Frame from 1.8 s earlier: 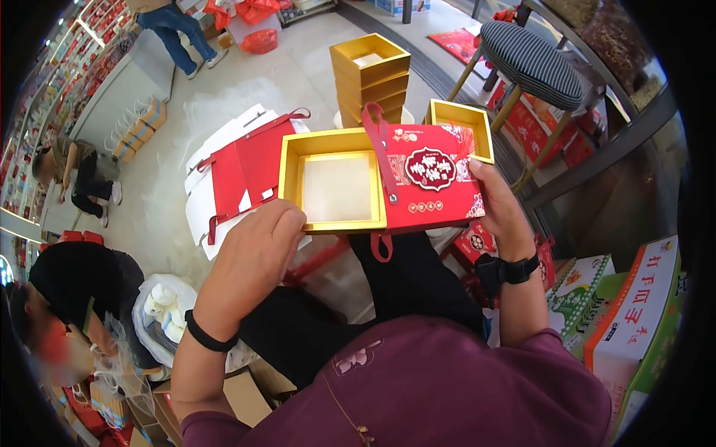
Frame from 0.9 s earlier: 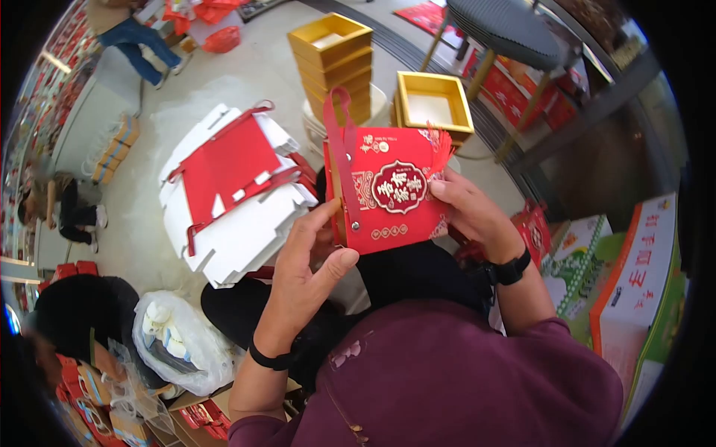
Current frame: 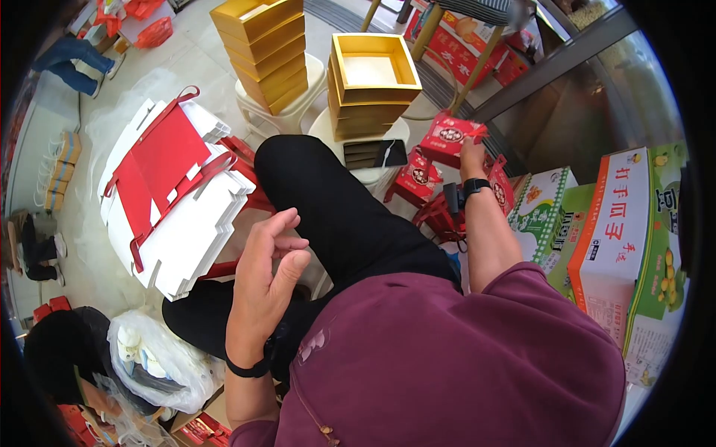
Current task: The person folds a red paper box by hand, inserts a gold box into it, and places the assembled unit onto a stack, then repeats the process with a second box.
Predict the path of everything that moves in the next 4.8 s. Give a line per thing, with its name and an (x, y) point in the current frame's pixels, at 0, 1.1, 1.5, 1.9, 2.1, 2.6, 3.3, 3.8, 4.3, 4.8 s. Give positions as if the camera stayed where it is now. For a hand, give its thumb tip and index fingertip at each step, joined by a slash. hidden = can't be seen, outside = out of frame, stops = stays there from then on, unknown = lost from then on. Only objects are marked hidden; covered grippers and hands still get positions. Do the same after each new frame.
red paper gift box: (170, 154) (170, 154) (170, 154) (170, 154) (170, 154) (168, 152) (150, 216) (203, 254) (221, 273) (222, 282)
left hand: (306, 251)/(292, 211) (332, 249)/(322, 220) (223, 238)/(208, 213) (172, 226)/(145, 203) (174, 226)/(148, 206) (173, 228)/(145, 209) (115, 277)/(124, 266) (152, 285)/(134, 273) (186, 293)/(166, 284) (199, 315)/(196, 314)
right hand: (464, 134)/(472, 144) (434, 174)/(439, 168) (460, 112)/(458, 106) (313, 65)/(296, 53) (204, 137)/(203, 131) (178, 138)/(189, 145) (203, 291)/(214, 298) (168, 227)/(183, 222) (186, 251)/(202, 243) (186, 273)/(180, 233)

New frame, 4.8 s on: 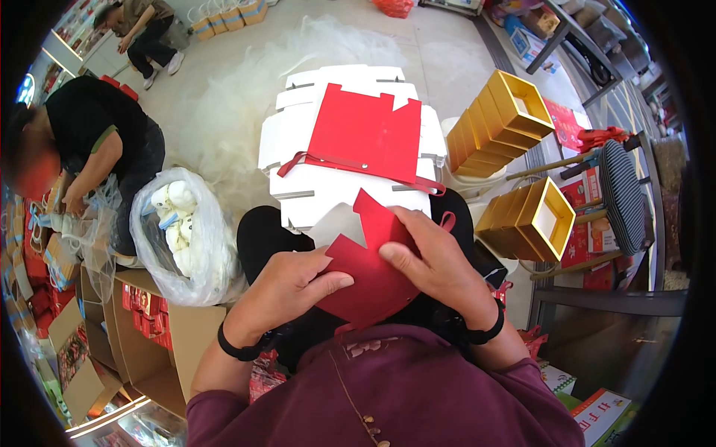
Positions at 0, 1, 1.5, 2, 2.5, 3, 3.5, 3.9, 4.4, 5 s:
red paper gift box: (367, 266) (384, 190) (364, 158) (361, 158) (358, 161) (356, 170) (358, 172) stops
left hand: (351, 281)/(337, 273) (361, 197)/(320, 157) (350, 162)/(314, 112) (332, 141)/(323, 119) (326, 149)/(317, 127) (306, 167)/(311, 117) (323, 163)/(322, 124) (331, 156)/(332, 124) (332, 155)/(337, 141) (333, 157)/(339, 137)
right hand: (383, 248)/(393, 213) (427, 195)/(411, 183) (383, 184)/(406, 133) (412, 144)/(402, 118) (432, 134)/(400, 113) (399, 155)/(383, 134) (398, 161)/(379, 136) (399, 140)/(382, 128) (394, 159)/(383, 138) (397, 157)/(384, 139)

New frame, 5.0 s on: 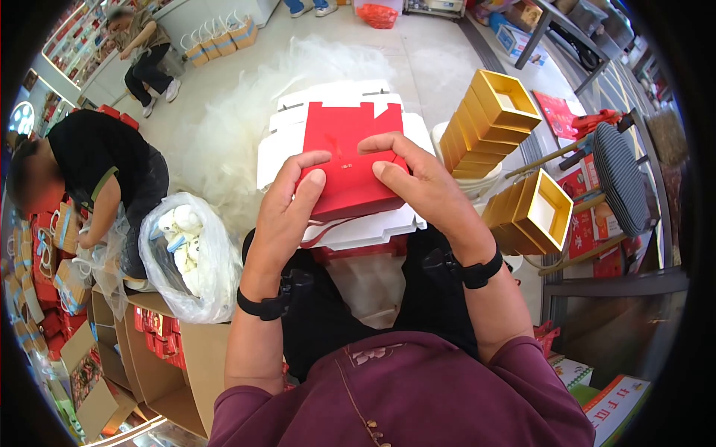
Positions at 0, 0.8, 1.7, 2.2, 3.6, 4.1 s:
red paper gift box: (352, 184) (348, 191) (574, 215) (604, 255) (567, 265) (543, 274)
gold box tray: (545, 210) (545, 210) (545, 210) (545, 210) (483, 212) (484, 232)
left hand: (318, 172)/(324, 153) (338, 239)/(302, 169) (492, 239)/(521, 192) (535, 195)/(517, 181) (461, 194)/(456, 177) (485, 239)/(475, 209)
right hand: (378, 166)/(365, 151) (385, 154)/(374, 145) (581, 238)/(562, 208) (597, 279)/(597, 264) (577, 260)/(557, 241) (559, 265)/(543, 240)

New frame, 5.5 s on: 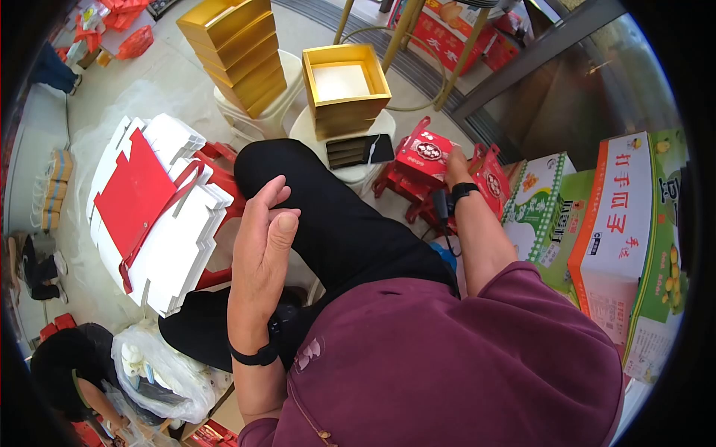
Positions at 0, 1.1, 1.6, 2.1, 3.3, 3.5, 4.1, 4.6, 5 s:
red paper gift box: (425, 156) (388, 175) stops
red paper gift box: (135, 198) (135, 198) (135, 195) (131, 206) (181, 255) (173, 267) (145, 286) (149, 283) (166, 286)
left hand: (286, 208)/(280, 180) (135, 245)/(122, 233) (120, 234)/(108, 244) (101, 254)/(115, 252) (217, 335)/(203, 323) (159, 361)/(143, 341) (121, 336)/(116, 315) (113, 327)/(105, 313) (129, 305)/(109, 301)
right hand: (454, 146)/(444, 149) (434, 85)/(426, 78) (176, 158)/(175, 150) (167, 179)/(171, 183) (150, 223)/(164, 223) (148, 226)/(162, 224) (143, 274)/(133, 203) (149, 262)/(147, 231) (155, 268)/(158, 251)

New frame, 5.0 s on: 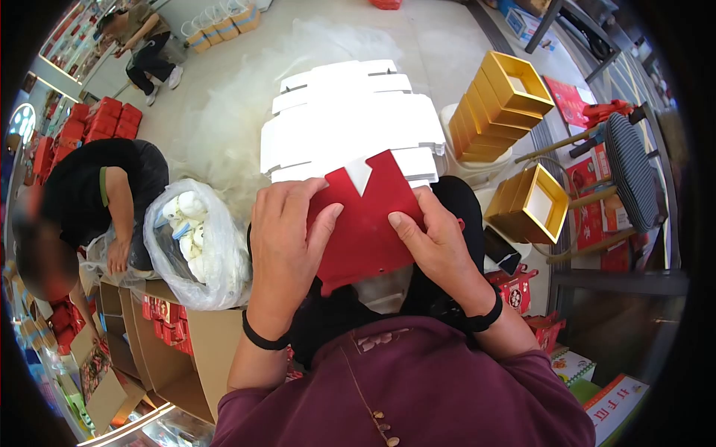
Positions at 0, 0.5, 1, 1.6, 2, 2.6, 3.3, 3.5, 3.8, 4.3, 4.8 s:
red paper gift box: (360, 223) (364, 242) (367, 257) (387, 190) (379, 168) (365, 157) (360, 160) (361, 157) (392, 158) stops
left hand: (330, 208)/(317, 185) (333, 230)/(320, 228) (358, 239)/(346, 217) (360, 212)/(333, 184) (349, 180)/(323, 163) (349, 172)/(300, 122) (322, 146)/(314, 116) (326, 149)/(283, 116) (379, 164)/(384, 129) (388, 144)/(373, 152) (383, 152)/(375, 144)
right hand: (394, 213)/(396, 202) (396, 216)/(397, 207) (373, 266)/(381, 203) (438, 187)/(411, 181) (428, 169)/(408, 161) (401, 171)/(399, 144) (409, 129)/(394, 117) (408, 128)/(395, 117) (406, 131)/(395, 116) (412, 132)/(394, 116) (404, 133)/(385, 122)

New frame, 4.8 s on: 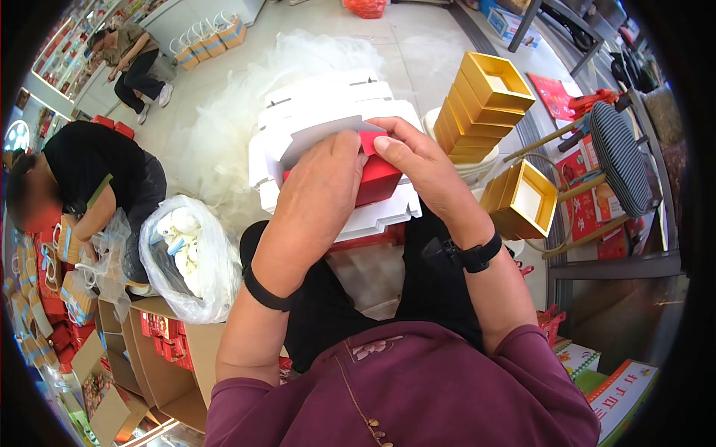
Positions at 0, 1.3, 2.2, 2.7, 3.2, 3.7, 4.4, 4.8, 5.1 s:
red paper gift box: (371, 165) (337, 169) (338, 175) (337, 175) (335, 178) (413, 183) (586, 227) (574, 251) (566, 250)
left hand: (361, 158)/(354, 151) (305, 161)/(299, 138) (308, 164)/(312, 154) (347, 203)/(281, 140) (343, 201)/(289, 155) (405, 232)/(417, 200) (518, 193)/(514, 175) (519, 194)/(500, 177) (509, 180)/(499, 176)
right hand: (380, 138)/(363, 129) (367, 152)/(354, 129) (364, 151)/(358, 142) (372, 139)/(360, 117) (386, 153)/(367, 123) (484, 182)/(437, 168) (602, 258)/(597, 238) (581, 280)/(578, 259) (581, 273)/(575, 258)

